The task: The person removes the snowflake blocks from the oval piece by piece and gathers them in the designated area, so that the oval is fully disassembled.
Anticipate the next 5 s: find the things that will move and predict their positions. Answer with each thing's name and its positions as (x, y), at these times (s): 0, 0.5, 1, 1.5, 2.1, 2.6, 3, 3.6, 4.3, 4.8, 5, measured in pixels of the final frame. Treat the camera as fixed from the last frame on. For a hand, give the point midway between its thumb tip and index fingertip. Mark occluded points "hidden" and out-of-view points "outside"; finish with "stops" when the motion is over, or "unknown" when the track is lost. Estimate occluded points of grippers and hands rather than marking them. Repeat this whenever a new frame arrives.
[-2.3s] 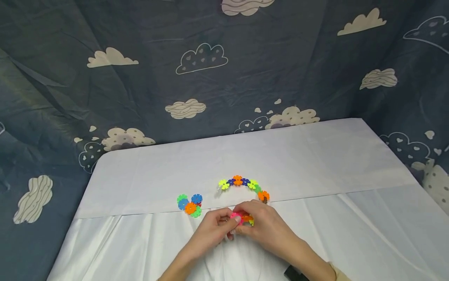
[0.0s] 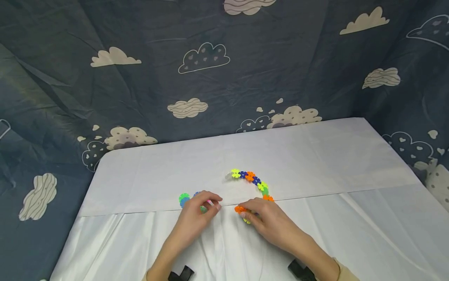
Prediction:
multicolored chain of snowflake blocks: (250, 176) (248, 181) (242, 182) (241, 183) (238, 183) (238, 182) (239, 182) (247, 183) (252, 185) stops
orange snowflake block: (240, 209) (236, 215) (230, 212) (230, 213) (218, 206) (199, 199) (202, 204) stops
yellow snowflake block: (246, 221) (244, 226) (240, 220) (240, 219) (241, 219) (241, 218) (241, 217) (240, 218) (232, 218) stops
left hand: (227, 202) (241, 218) (240, 215) (240, 216) (228, 207) (206, 194) (209, 194) (243, 218) (238, 218) stops
right hand: (245, 214) (244, 220) (239, 221) (240, 220) (241, 223) (242, 221) (242, 220) (240, 222) (244, 221) stops

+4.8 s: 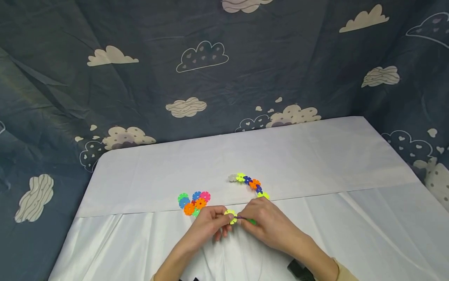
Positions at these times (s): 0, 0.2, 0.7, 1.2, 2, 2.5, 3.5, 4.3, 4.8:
multicolored chain of snowflake blocks: (255, 184) (255, 186) (257, 189) (251, 188) (255, 185) (258, 184) (252, 191) (248, 193) (251, 191)
yellow snowflake block: (231, 217) (230, 217) (229, 218) (228, 222) (200, 200) (198, 202) stops
purple snowflake block: (241, 218) (240, 219) (239, 220) (237, 223) (239, 211) (238, 209) (230, 220) (232, 224) (228, 220)
light green snowflake block: (252, 222) (252, 223) (251, 224) (249, 227) (246, 222) (244, 219) (242, 226) (241, 229) (240, 225)
left hand: (239, 220) (239, 221) (237, 222) (235, 225) (204, 199) (201, 194) (244, 225) (242, 228) (240, 224)
right hand: (244, 221) (244, 222) (243, 223) (243, 225) (246, 212) (245, 212) (242, 224) (240, 233) (240, 230)

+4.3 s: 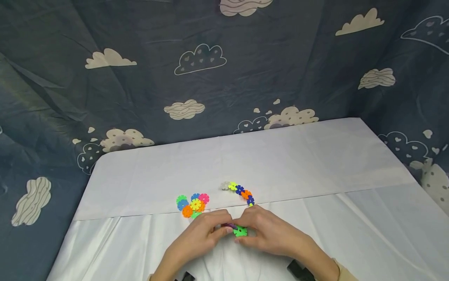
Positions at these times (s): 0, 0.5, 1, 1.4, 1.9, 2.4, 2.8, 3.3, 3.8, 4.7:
multicolored chain of snowflake blocks: (246, 194) (250, 193) (252, 199) (252, 199) (252, 199) (251, 199) (255, 197) (261, 194) (261, 194) (271, 202)
purple snowflake block: (231, 226) (227, 222) (229, 225) (230, 225) (231, 226) (232, 227) (223, 216) (203, 199) (193, 202) (191, 201)
light green snowflake block: (240, 230) (239, 226) (239, 231) (240, 231) (242, 230) (243, 231) (243, 226) (243, 219) (242, 218) (238, 220)
left hand: (240, 230) (239, 226) (239, 229) (240, 230) (240, 231) (240, 231) (233, 219) (209, 200) (197, 199) (246, 223)
right hand: (238, 234) (239, 232) (241, 236) (242, 235) (244, 234) (245, 235) (242, 230) (243, 219) (246, 222) (243, 225)

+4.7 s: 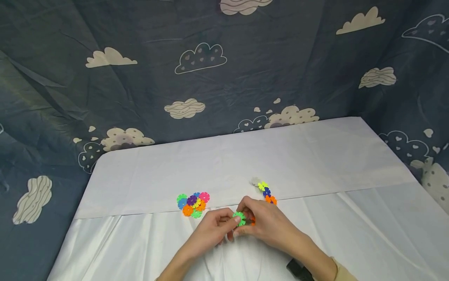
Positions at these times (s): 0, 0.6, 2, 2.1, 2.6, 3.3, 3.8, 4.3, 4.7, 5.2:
multicolored chain of snowflake blocks: (271, 201) (265, 197) (266, 196) (264, 197) (263, 197) (264, 200) (261, 201) stops
light green snowflake block: (239, 219) (230, 215) (230, 214) (230, 215) (230, 215) (231, 219) (230, 219) (209, 207) stops
brown snowflake block: (248, 221) (240, 217) (238, 215) (238, 216) (238, 217) (239, 220) (238, 220) (239, 217) stops
left hand: (246, 221) (239, 217) (238, 217) (238, 218) (238, 219) (240, 222) (238, 222) (215, 209) (212, 201) (243, 215)

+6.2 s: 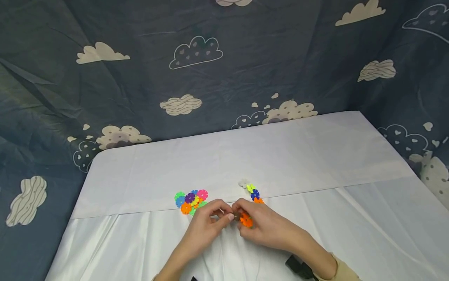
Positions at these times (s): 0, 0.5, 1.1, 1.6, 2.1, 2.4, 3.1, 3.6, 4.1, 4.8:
brown snowflake block: (237, 215) (234, 214) (225, 208) (210, 204) (200, 206) (203, 212) stops
orange snowflake block: (246, 221) (244, 220) (242, 218) (242, 217) (243, 217) (242, 216) (238, 222) (229, 218) stops
green snowflake block: hidden (250, 217) (251, 215) (250, 215) (252, 214) (251, 215) (246, 222) (239, 219) (237, 217) (235, 221)
left hand: (241, 214) (237, 214) (228, 207) (213, 204) (203, 202) (215, 203) (245, 226) (237, 219) (237, 220) (234, 222)
right hand: (243, 220) (240, 219) (242, 222) (243, 222) (244, 224) (243, 223) (239, 230) (242, 222) (246, 223) (247, 226)

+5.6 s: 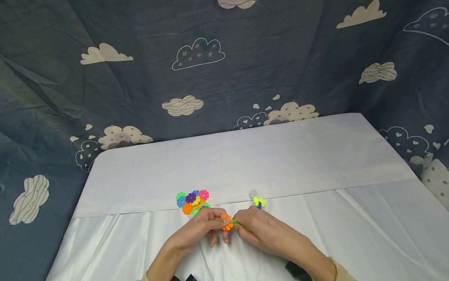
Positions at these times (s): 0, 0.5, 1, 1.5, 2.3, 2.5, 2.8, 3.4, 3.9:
multicolored chain of snowflake blocks: (260, 205) (263, 201) (263, 200) (260, 203) (265, 196) (264, 197) (265, 199) (255, 219) (252, 221)
orange snowflake block: (227, 222) (227, 217) (228, 217) (218, 219) (198, 204) stops
green snowflake block: (235, 222) (238, 218) (238, 217) (236, 222) (241, 206) (240, 206) (237, 205) (232, 215) (228, 216)
left hand: (235, 225) (235, 220) (236, 220) (228, 220) (205, 201) (203, 201) (210, 198) (237, 219) (236, 220)
right hand: (245, 229) (241, 222) (242, 221) (242, 225) (247, 211) (248, 211) (246, 214) (240, 222) (237, 222)

